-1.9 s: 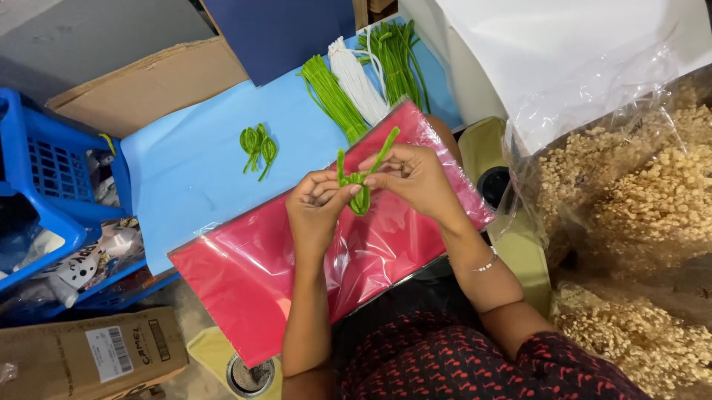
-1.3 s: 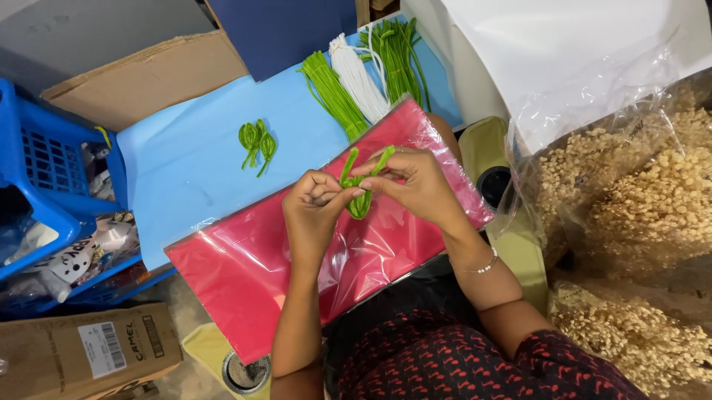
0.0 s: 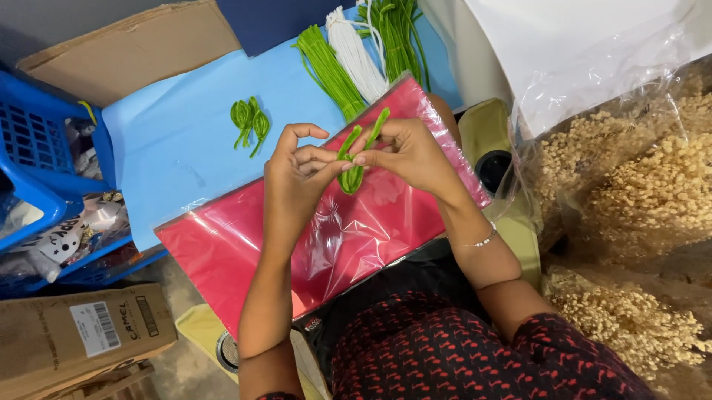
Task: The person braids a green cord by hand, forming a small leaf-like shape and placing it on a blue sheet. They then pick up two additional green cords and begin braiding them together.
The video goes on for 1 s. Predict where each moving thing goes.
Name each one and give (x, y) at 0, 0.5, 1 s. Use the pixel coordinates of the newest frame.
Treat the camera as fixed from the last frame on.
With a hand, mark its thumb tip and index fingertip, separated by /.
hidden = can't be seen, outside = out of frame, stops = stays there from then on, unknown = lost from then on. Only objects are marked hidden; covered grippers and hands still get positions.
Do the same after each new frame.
left hand: (350, 167)/(325, 139) (349, 176)/(284, 91) (366, 185)/(334, 129)

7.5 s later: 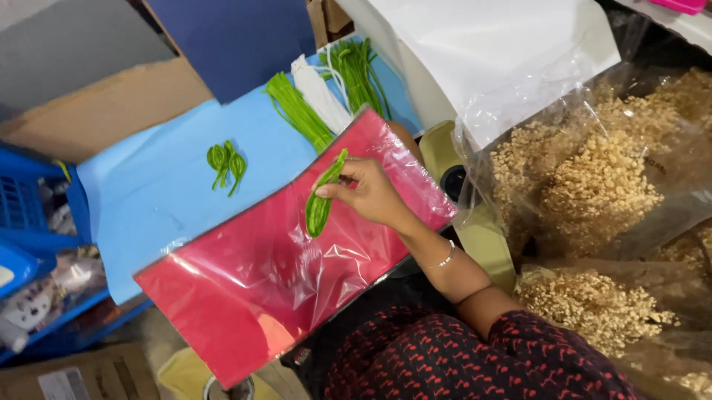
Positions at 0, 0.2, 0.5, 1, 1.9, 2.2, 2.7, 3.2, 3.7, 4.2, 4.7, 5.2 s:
green pipe-cleaner leaf: (324, 191) (319, 192) (319, 186) (322, 187) (322, 188) (320, 186) (325, 185) (325, 185) (323, 194) (327, 191) (329, 182) (329, 170)
right hand: (316, 193)/(316, 184) (313, 192)/(312, 187) (313, 190)/(309, 183) (317, 182)/(318, 177) (323, 187)/(319, 176) (321, 189)/(316, 174) (328, 183)/(327, 165) (329, 185)/(328, 169) (328, 186)/(317, 176) (328, 188)/(322, 180) (332, 179)/(328, 175) (334, 168)/(332, 164)

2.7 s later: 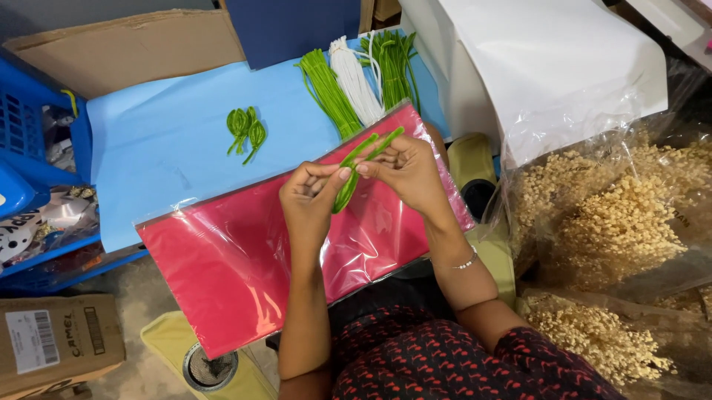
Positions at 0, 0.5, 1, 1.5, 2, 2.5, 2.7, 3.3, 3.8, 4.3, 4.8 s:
green pipe-cleaner leaf: (353, 170) (353, 169) (352, 178) (357, 175) (358, 167) (359, 156) (359, 155) (365, 155) (355, 157) (368, 175) (371, 179)
left hand: (349, 170)/(339, 167) (352, 171)/(342, 166) (356, 184)/(327, 168) (357, 180)/(350, 166) (360, 176)/(352, 158) (363, 164)/(355, 152) (364, 163)/(355, 146) (373, 161)/(363, 144) (354, 159)/(348, 150) (366, 181)/(362, 170) (369, 191)/(363, 179)
right hand: (357, 168)/(359, 150) (358, 170)/(360, 154) (360, 171)/(352, 157) (359, 173)/(356, 163) (362, 165)/(360, 160) (365, 155)/(364, 150) (367, 154)/(365, 148) (371, 148)/(370, 141) (372, 153)/(370, 143) (379, 162)/(380, 144) (373, 163)/(371, 140)

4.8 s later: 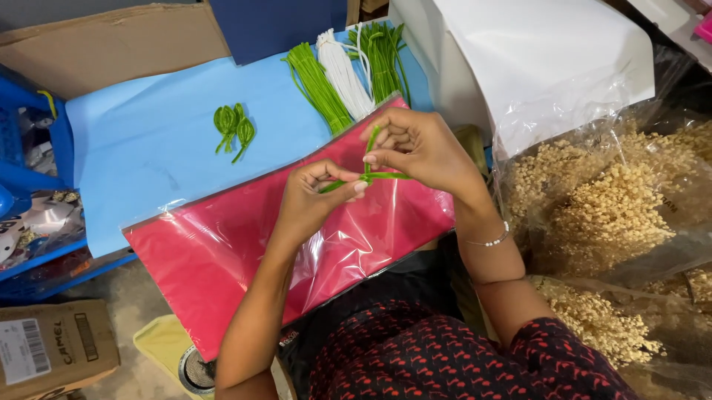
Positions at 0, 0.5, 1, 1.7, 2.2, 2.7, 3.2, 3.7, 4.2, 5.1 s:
green pipe-cleaner leaf: (365, 177) (362, 170) (356, 163) (352, 170) (357, 174) (368, 194) (373, 200) (330, 166) (319, 157) (327, 173)
left hand: (364, 189)/(357, 176) (365, 182)/(357, 171) (353, 170)/(346, 163) (349, 175)/(344, 165) (353, 178)/(346, 168) (369, 203)/(363, 189) (373, 209)/(371, 197) (347, 171)/(345, 165) (326, 157)/(324, 150) (326, 176)/(319, 171)
right hand: (367, 160)/(364, 137) (370, 155)/(372, 140) (425, 133)/(425, 132) (369, 172)/(367, 166) (376, 170)/(374, 164) (377, 182)/(374, 171) (372, 186)/(368, 181) (342, 166)/(338, 159) (329, 156)/(320, 161) (342, 175)/(353, 166)

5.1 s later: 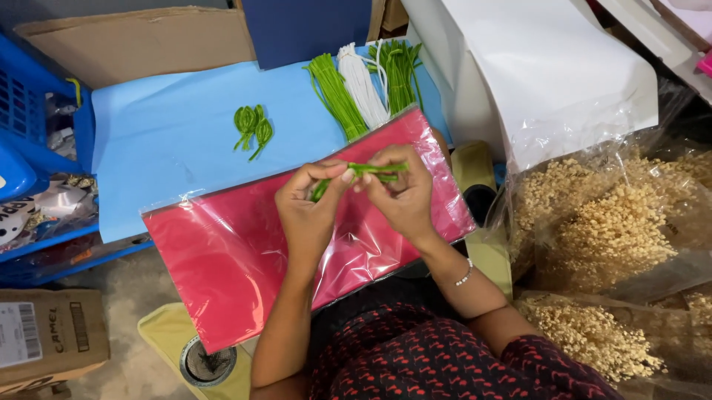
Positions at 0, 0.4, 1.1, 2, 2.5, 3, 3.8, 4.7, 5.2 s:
green pipe-cleaner leaf: (352, 170) (353, 164) (360, 169) (374, 163) (360, 165) (355, 163) (357, 171) (365, 178) (377, 203)
left hand: (351, 172)/(344, 167) (353, 167)/(349, 165) (362, 172)/(355, 168) (375, 169)/(369, 167) (363, 166)/(354, 161) (354, 163)/(350, 158) (351, 171)/(355, 165) (363, 181)/(361, 168) (373, 199)/(377, 190)
right hand: (365, 173)/(376, 165) (363, 170)/(372, 160) (367, 175)/(371, 168) (382, 166)/(385, 162) (364, 173)/(367, 165) (363, 169)/(362, 167) (362, 178)/(362, 171) (373, 177)/(374, 173) (380, 187)/(378, 188)

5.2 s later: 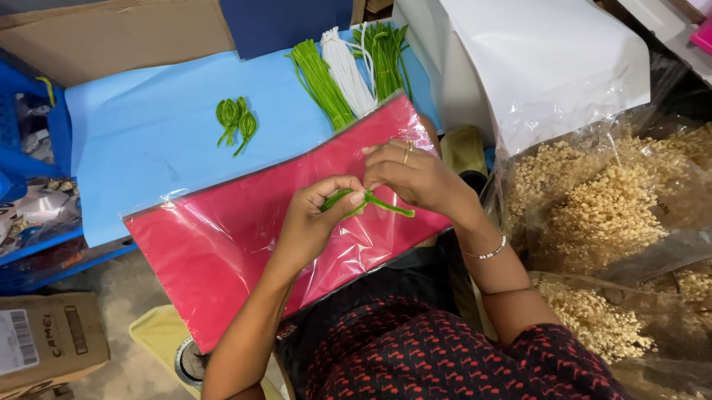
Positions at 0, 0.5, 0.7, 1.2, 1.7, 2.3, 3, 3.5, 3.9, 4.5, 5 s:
green pipe-cleaner leaf: (365, 198) (362, 202) (359, 201) (350, 191) (329, 192) (339, 161) (347, 168) (346, 175) (347, 172) (348, 176) (348, 154)
left hand: (361, 194)/(364, 185) (360, 200)/(365, 194) (359, 200)/(363, 194) (351, 197)/(354, 186) (350, 188)/(349, 185) (332, 164)/(336, 163) (342, 171)/(343, 180) (340, 177)/(341, 186) (338, 177)/(339, 177) (344, 178)/(337, 185) (353, 157)/(349, 151)
right hand: (367, 182)/(365, 182) (357, 190)/(360, 184) (352, 190)/(357, 183) (347, 175)/(351, 175) (342, 178)/(343, 176) (344, 174)/(348, 161) (354, 176)/(351, 172) (348, 183)/(348, 179) (351, 178)/(352, 174) (354, 178)/(354, 172) (354, 159)/(355, 156)

